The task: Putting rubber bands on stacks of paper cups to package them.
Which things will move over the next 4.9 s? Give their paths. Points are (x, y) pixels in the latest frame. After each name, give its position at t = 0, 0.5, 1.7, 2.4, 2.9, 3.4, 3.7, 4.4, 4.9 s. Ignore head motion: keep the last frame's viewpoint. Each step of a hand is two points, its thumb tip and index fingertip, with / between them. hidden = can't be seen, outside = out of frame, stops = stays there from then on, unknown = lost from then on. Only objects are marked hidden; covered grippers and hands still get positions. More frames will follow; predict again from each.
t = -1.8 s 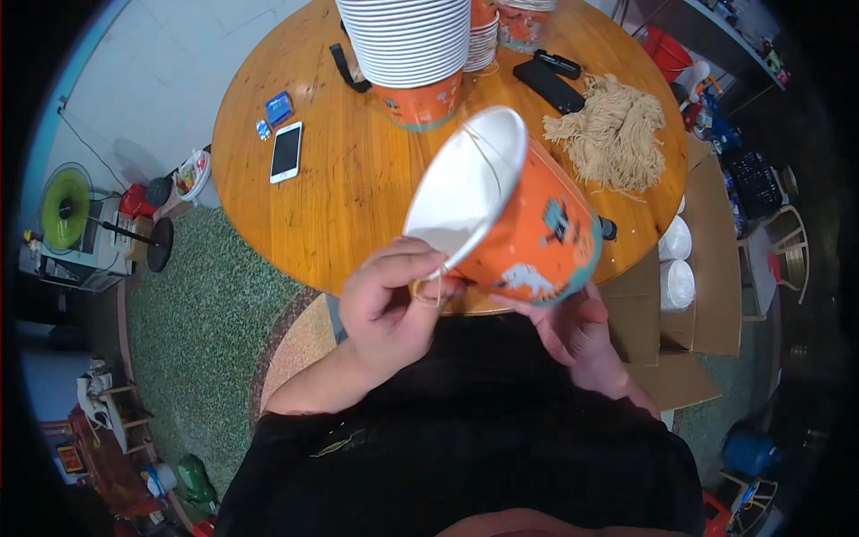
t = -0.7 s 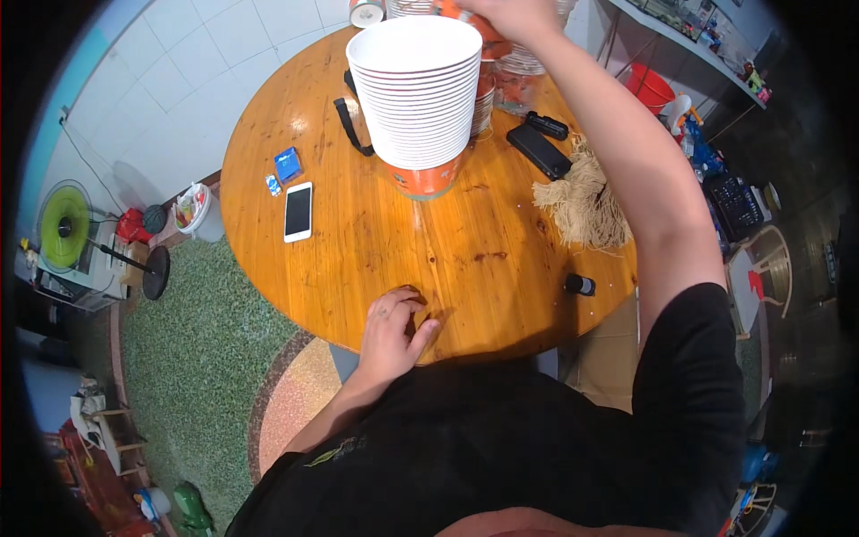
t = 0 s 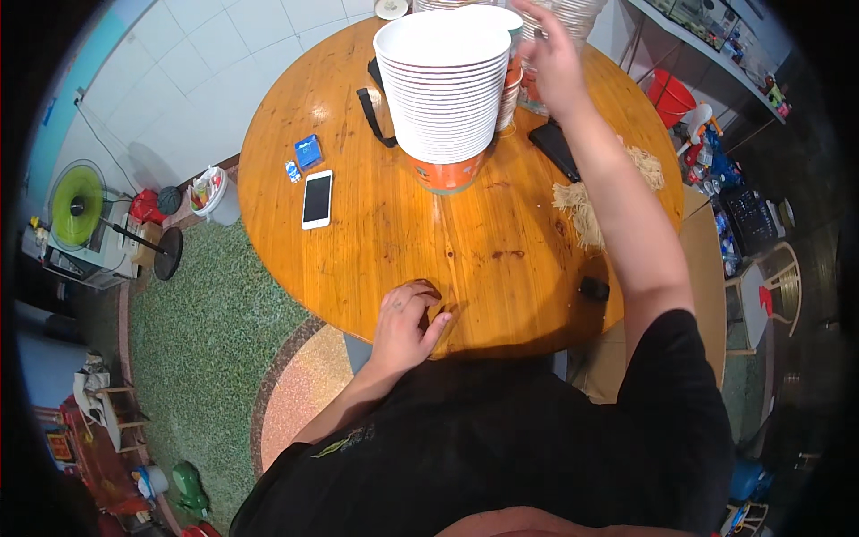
orange paper bucket with white inside: (442, 42) (405, 29) (641, 18) (442, 255) (444, 250) stops
piece of beige twine: hidden hidden hidden hidden hidden (574, 245) (564, 250) (562, 281) (542, 297)
left hand: (446, 315)/(431, 302) (450, 314)/(436, 303) (450, 316)/(439, 303) (441, 314)/(426, 284) (446, 312)/(448, 295) (423, 301)/(434, 291) (431, 303)/(434, 291) (427, 294)/(427, 284) (453, 310)/(455, 288)
right hand: (509, 31)/(501, 22) (405, 54)/(419, 44) (715, 58)/(718, 38) (561, 255)/(559, 245) (594, 238)/(590, 234) (583, 246)/(585, 242) (572, 248)/(573, 245) (497, 293)/(500, 288) (491, 308)/(488, 312)

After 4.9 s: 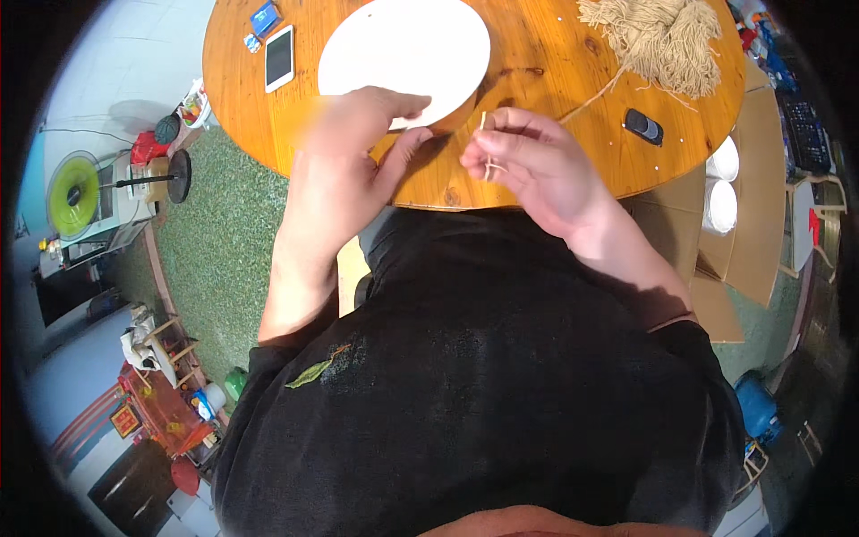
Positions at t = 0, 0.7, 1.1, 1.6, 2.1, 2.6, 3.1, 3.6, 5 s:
piece of beige twine: (564, 118) (519, 132) (512, 156) (487, 122) (348, 186) (413, 300) (517, 234) (527, 244) (526, 153)
left hand: (429, 140)/(424, 108) (511, 194)/(499, 158) (495, 164)/(491, 153) (318, 176)/(339, 170) (130, 281)/(135, 278) (185, 216)/(202, 205) (439, 121)/(461, 138) (511, 216)/(508, 197) (495, 161)/(494, 118)
right hand: (488, 134)/(483, 140) (533, 106)/(511, 114) (546, 117)/(523, 117) (608, 68)/(600, 66) outside outside (496, 124)/(477, 108) (569, 87)/(555, 92) (532, 168)/(539, 159)

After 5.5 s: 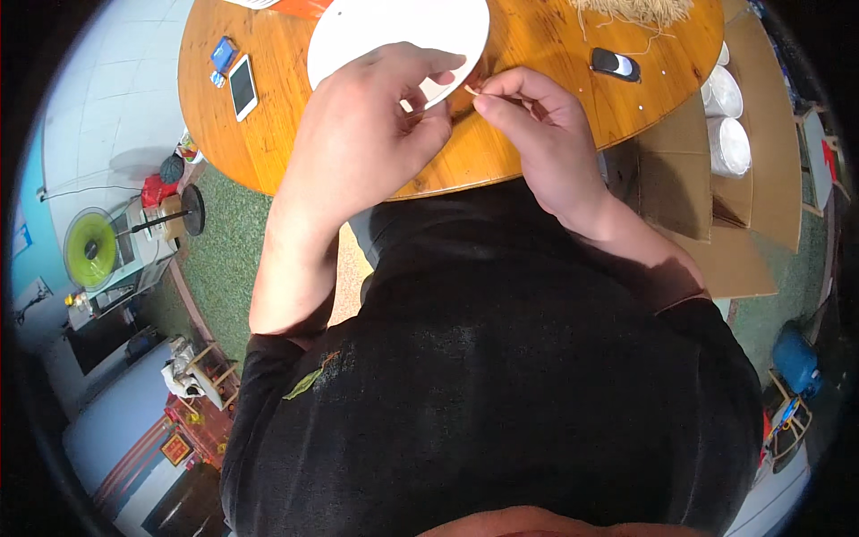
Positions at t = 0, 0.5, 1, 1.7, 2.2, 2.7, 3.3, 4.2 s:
orange paper bucket with white inside: (400, 38) (395, 40) (397, 41) (399, 34) (389, 33) (376, 43) stops
piece of beige twine: (472, 91) (467, 88) (460, 88) (460, 89) (458, 85) (464, 100) (455, 61) (439, 44)
left hand: (438, 107)/(451, 68) (435, 111)/(451, 74) (446, 99)/(453, 73) (446, 77)/(441, 74) (443, 73)/(442, 68) (435, 85)/(439, 75) (429, 85)/(427, 72) (427, 71)/(427, 72)
right hand: (480, 101)/(480, 99) (477, 99)/(472, 101) (473, 98)/(467, 99) (467, 99)/(465, 102) (461, 96)/(461, 101) (479, 109)/(475, 113) (469, 54)/(478, 42) (463, 31)/(459, 9)

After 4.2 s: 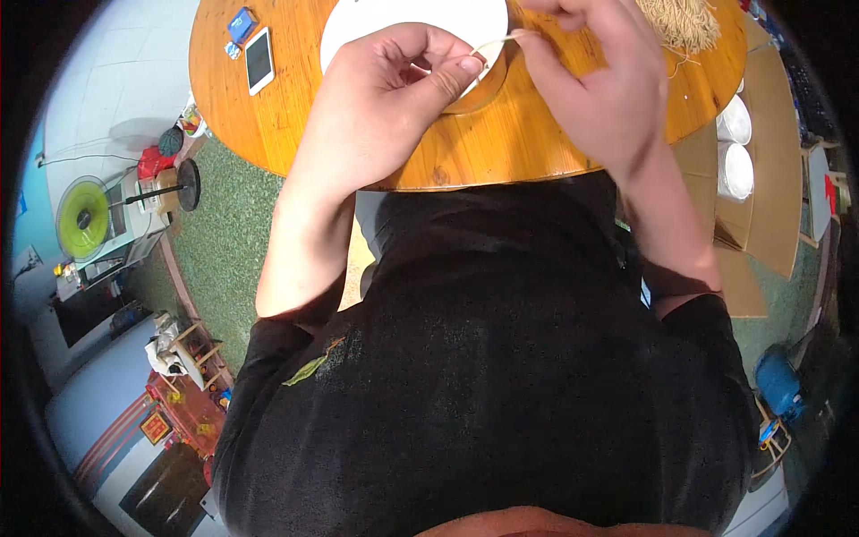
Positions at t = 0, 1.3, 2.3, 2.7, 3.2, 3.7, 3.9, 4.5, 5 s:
orange paper bucket with white inside: (416, 30) (426, 34) (417, 36) (423, 40) (424, 42) (430, 39) (428, 40) (434, 44) (436, 44)
piece of beige twine: (494, 42) (488, 63) (493, 70) (486, 76) (486, 79) (490, 76) (489, 77) (490, 89) (499, 109)
left hand: (475, 66)/(471, 67) (474, 65)/(480, 66) (470, 67)/(472, 73) (468, 66)/(474, 73) (481, 80)/(491, 87) (475, 72)/(489, 79) (466, 74)/(476, 79) (485, 80)/(494, 82) (483, 100)/(486, 92)
right hand: (525, 34)/(526, 12) (492, 80)/(503, 81) (496, 98)/(502, 87) (497, 83)/(502, 75) (503, 88)/(507, 62) (488, 96)/(500, 87) (488, 93)/(498, 86) (494, 103)/(504, 100) (501, 129)/(514, 125)

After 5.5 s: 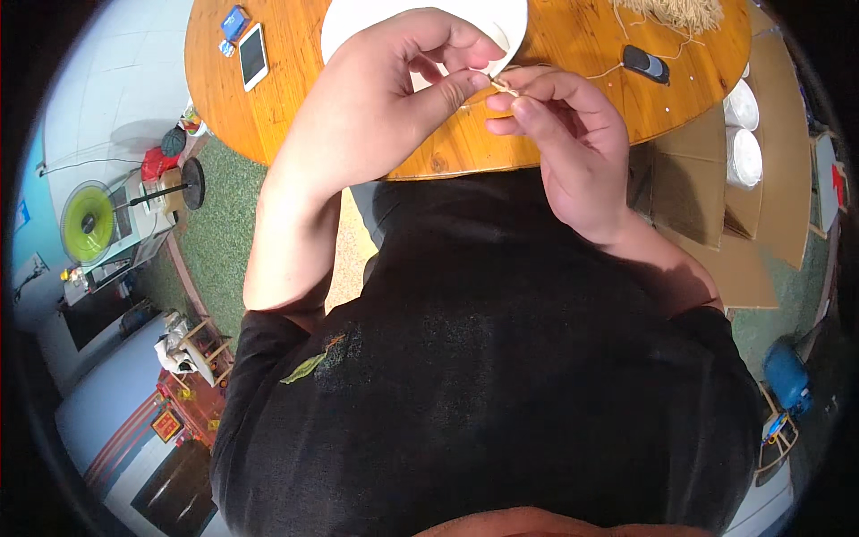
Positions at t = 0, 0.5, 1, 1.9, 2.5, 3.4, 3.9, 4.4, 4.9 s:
orange paper bucket with white inside: (425, 21) (421, 19) (417, 22) (414, 20) (416, 23) (389, 14) (388, 17) (403, 16) (402, 24)
piece of beige twine: (503, 86) (498, 83) (491, 79) (479, 88) (475, 79) (479, 28) (488, 23) (502, 46) (497, 51)
left hand: (477, 77)/(487, 61) (489, 64)/(497, 51) (475, 53)/(477, 28) (459, 29)/(451, 19) (458, 36)/(451, 31) (460, 40)/(407, 37) (471, 44)/(428, 25) (481, 56)/(469, 16) (475, 54)/(468, 17)
right hand: (526, 103)/(517, 92) (518, 93)/(516, 83) (522, 88)/(522, 80) (518, 92)/(519, 80) (491, 94)/(480, 97) (486, 40)/(478, 41) (486, 45)/(470, 47) (517, 35)/(490, 41) (515, 47)/(491, 44)

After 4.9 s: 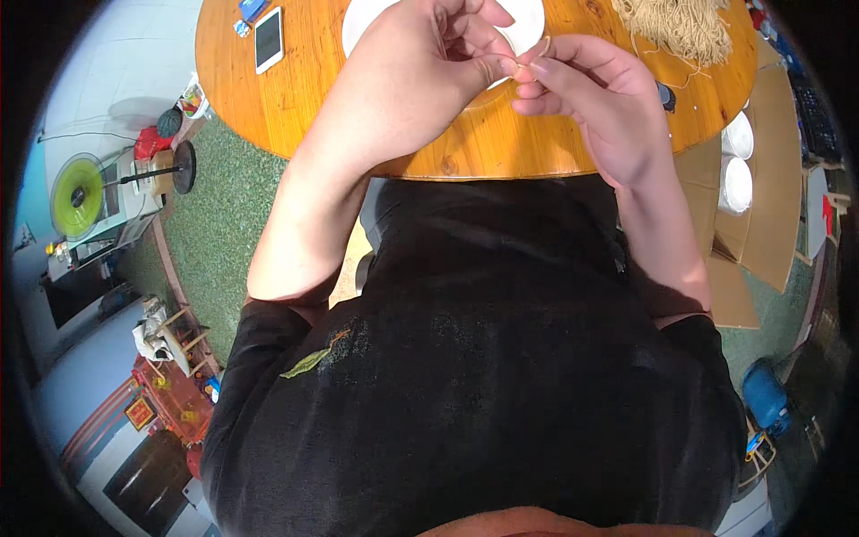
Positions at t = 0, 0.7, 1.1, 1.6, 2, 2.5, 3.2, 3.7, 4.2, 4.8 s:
orange paper bucket with white inside: (444, 24) (438, 29) (445, 32) (446, 32) (440, 35) (435, 25) (475, 13) (446, 25) (384, 62) (395, 42)
piece of beige twine: (529, 64) (523, 67) (540, 74) (540, 82) (525, 83) (518, 96) (534, 90) (563, 108) (486, 142) (490, 118)
left hand: (509, 65)/(508, 29) (512, 64)/(505, 46) (530, 86)/(523, 62) (517, 72)/(513, 49) (503, 68)/(507, 39) (476, 41)/(479, 23) (504, 107)/(497, 91) (413, 101)/(412, 96) (280, 73)/(275, 64) (412, 138)/(366, 98)
right hand: (546, 63)/(523, 57) (533, 79)/(539, 64) (529, 77)/(540, 74) (522, 88)/(536, 86) (520, 85)/(534, 83) (517, 106)/(531, 100) (532, 101)/(546, 93) (515, 126)/(548, 78) (548, 150)/(549, 146) (526, 131)/(527, 110)

